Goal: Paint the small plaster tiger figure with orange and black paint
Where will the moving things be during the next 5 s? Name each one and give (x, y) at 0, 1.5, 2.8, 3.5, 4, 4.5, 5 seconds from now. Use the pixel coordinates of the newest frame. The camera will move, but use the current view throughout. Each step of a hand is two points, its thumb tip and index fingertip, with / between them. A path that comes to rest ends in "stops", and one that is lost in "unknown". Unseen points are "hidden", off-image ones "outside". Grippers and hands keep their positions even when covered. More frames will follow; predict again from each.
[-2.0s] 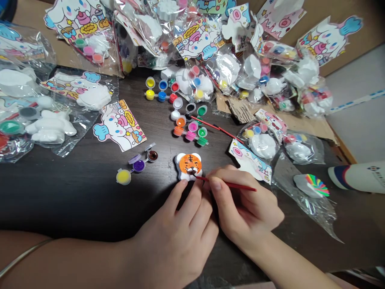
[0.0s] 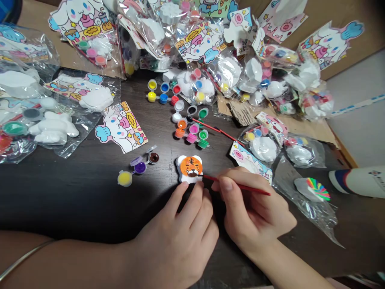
red paintbrush: (233, 185) (233, 179) (230, 181) (166, 151) (243, 151) (228, 164) (222, 162)
left hand: (211, 231)/(209, 211) (213, 233)/(210, 209) (212, 233)/(208, 209) (207, 232)/(212, 209) (209, 235)/(207, 206) (207, 230)/(205, 204) (209, 228)/(207, 203)
right hand: (219, 177)/(214, 188) (221, 176)/(216, 186) (220, 178)/(215, 185) (158, 150)/(154, 162) (231, 147)/(218, 156) (220, 158)/(216, 169) (214, 157)/(209, 167)

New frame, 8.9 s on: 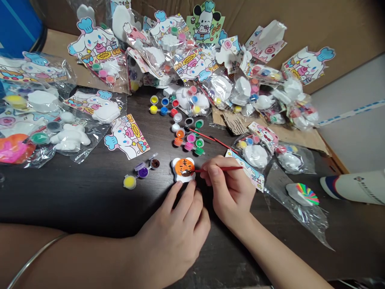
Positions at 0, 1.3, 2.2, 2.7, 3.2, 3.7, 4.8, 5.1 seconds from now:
red paintbrush: (216, 169) (216, 172) (216, 172) (215, 173) (214, 169) (208, 168) (169, 159) (170, 158)
right hand: (207, 165)/(204, 174) (209, 169)/(204, 180) (211, 169)/(204, 179) (209, 169)/(205, 181) (206, 165)/(200, 176) (197, 166)/(195, 176) (160, 157)/(157, 167) (166, 155)/(162, 163)

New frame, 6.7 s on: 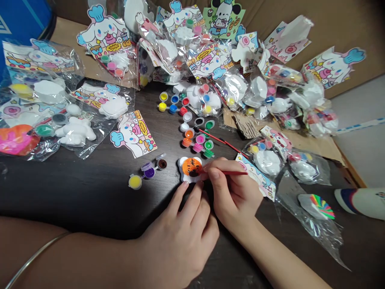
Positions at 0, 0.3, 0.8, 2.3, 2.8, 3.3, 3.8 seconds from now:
red paintbrush: (221, 173) (223, 172) (225, 172) (249, 163) (251, 162) (259, 157) (267, 156)
right hand: (214, 168)/(207, 178) (212, 168)/(207, 178) (214, 168)/(209, 178) (245, 155)/(235, 165) (247, 154)/(235, 163) (252, 150)/(245, 157) (252, 152)/(259, 152)

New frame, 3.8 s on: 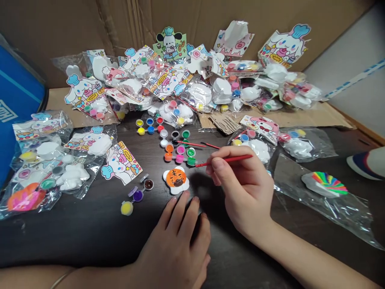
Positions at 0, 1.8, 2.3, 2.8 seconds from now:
red paintbrush: (221, 161) outside outside hidden
left hand: (211, 248)/(207, 218) (204, 243)/(206, 218) stops
right hand: (212, 159)/(213, 160) outside outside unknown

